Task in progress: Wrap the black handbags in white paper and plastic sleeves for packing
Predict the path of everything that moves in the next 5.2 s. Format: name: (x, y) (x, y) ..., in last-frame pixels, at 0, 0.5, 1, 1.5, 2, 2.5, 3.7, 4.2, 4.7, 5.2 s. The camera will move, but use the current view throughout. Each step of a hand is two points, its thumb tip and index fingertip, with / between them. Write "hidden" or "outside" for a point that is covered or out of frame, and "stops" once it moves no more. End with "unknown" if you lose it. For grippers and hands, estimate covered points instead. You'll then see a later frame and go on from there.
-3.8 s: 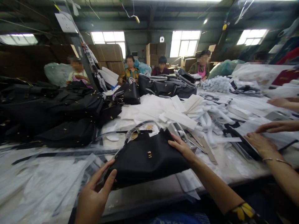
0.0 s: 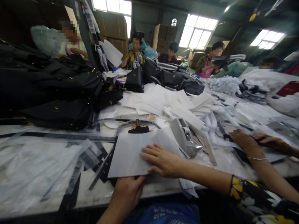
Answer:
thin white paper sheet: (139, 152) (139, 154) (152, 150) (150, 147) (146, 149) (143, 145) (140, 126) (141, 127) (144, 127) (147, 138)
left hand: (140, 182)/(147, 171) (140, 181)/(149, 169) (148, 163)/(149, 152) (143, 165)/(145, 154) (143, 165)/(144, 155) (143, 166)/(145, 156) (134, 149)/(135, 143) unknown
right hand: (149, 173)/(141, 157) (150, 177)/(138, 164) (151, 177)/(141, 167) (152, 157)/(146, 157) (154, 158)/(147, 160) (154, 162)/(146, 159) (152, 144)/(147, 139) (153, 139)/(149, 139) (150, 141)/(144, 139) (149, 138)/(144, 136)

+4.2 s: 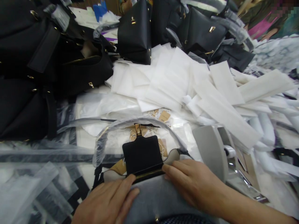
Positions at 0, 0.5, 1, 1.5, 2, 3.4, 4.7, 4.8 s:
black handbag: (149, 190) (147, 187) (147, 185) (147, 178) (145, 183) (143, 180) (140, 173) (140, 175)
thin white paper sheet: (152, 199) (159, 198) outside hidden hidden hidden hidden hidden
right hand: (170, 177)/(162, 173) (161, 164)/(151, 158) (159, 163)/(152, 156) (143, 147)/(139, 140) (162, 206)/(147, 207) (159, 214)/(147, 209) (151, 205)/(151, 201) (151, 207)/(151, 203)

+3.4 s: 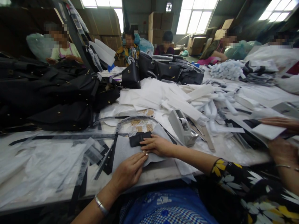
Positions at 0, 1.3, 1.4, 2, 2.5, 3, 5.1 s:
white rectangular foam pad: hidden hidden hidden hidden (179, 104) (138, 144) hidden
right hand: (147, 151)/(141, 150) (143, 151)/(144, 151) (144, 152)/(144, 152) (144, 151)/(144, 150) (183, 110)/(185, 103) (150, 138)/(142, 132) (220, 102)/(218, 103)

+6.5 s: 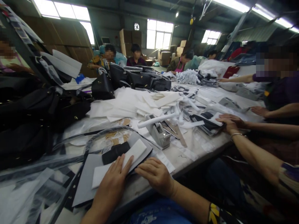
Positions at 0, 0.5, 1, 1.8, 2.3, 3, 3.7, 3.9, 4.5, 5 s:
black handbag: (116, 165) (116, 165) (114, 167) (115, 151) (111, 151) (107, 151) (108, 151) (109, 152) (111, 162) (112, 166)
thin white paper sheet: (100, 169) (100, 169) (98, 168) (83, 168) (76, 170) (71, 174) (72, 176) (73, 175) (89, 169) (95, 167)
white rectangular foam pad: (121, 163) (120, 165) (118, 164) (104, 151) (97, 154) (93, 155) (97, 150) (96, 151) (109, 161) (120, 167)
clear plastic strip: hidden hidden (165, 161) (158, 161) (142, 138) (143, 156) (147, 164) (146, 194) (139, 203) (139, 203)
left hand: (119, 174)/(131, 159) (121, 175)/(134, 159) (119, 175)/(131, 159) (108, 166)/(106, 148) (105, 164)/(99, 146) (104, 164)/(96, 146) (106, 164)/(97, 146) (105, 165)/(98, 147) (109, 173)/(119, 158) (121, 175)/(134, 164)
right hand: (142, 171)/(135, 169) (149, 171)/(144, 169) (141, 176)/(143, 175) (151, 158)/(147, 151) (144, 151)/(140, 150) (134, 175)/(136, 156) (154, 171)/(153, 172) (145, 188)/(150, 194) (131, 177)/(128, 171) (126, 139)/(128, 137)

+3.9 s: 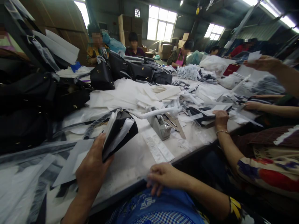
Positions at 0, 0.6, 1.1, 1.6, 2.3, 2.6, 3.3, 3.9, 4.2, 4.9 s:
black handbag: (112, 139) (115, 149) (115, 152) stops
thin white paper sheet: (77, 159) (93, 155) (97, 152) stops
white rectangular foam pad: (100, 138) (112, 148) (122, 154) (117, 156) stops
clear plastic strip: (149, 177) (142, 184) (142, 184) (144, 183) (147, 185) stops
left hand: (109, 152)/(102, 133) (113, 159)/(123, 145) (124, 162)/(137, 152) (116, 165)/(131, 154) (118, 164)/(130, 152) (119, 166)/(130, 151) (129, 165)/(135, 151) (136, 168)/(135, 150) (133, 161)/(136, 150) (135, 160)/(137, 151)
right hand: (148, 172)/(152, 178) (133, 164)/(129, 159) (129, 128)/(130, 127) (124, 124)/(126, 124) (147, 159)/(131, 155) (144, 160)/(133, 158) (149, 168)/(136, 163) (141, 160)/(136, 154) stops

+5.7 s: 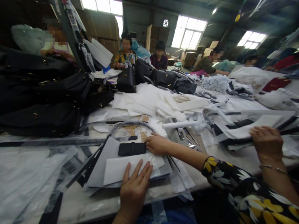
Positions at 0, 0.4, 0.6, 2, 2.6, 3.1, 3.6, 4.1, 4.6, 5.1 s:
clear plastic strip: (159, 210) (158, 216) (157, 210) (150, 160) hidden hidden hidden hidden hidden hidden
right hand: (147, 148)/(148, 148) (167, 208)/(156, 205) (159, 205)/(150, 200) (149, 160)/(149, 150) (186, 134)/(185, 137) (181, 135)/(182, 139) unknown

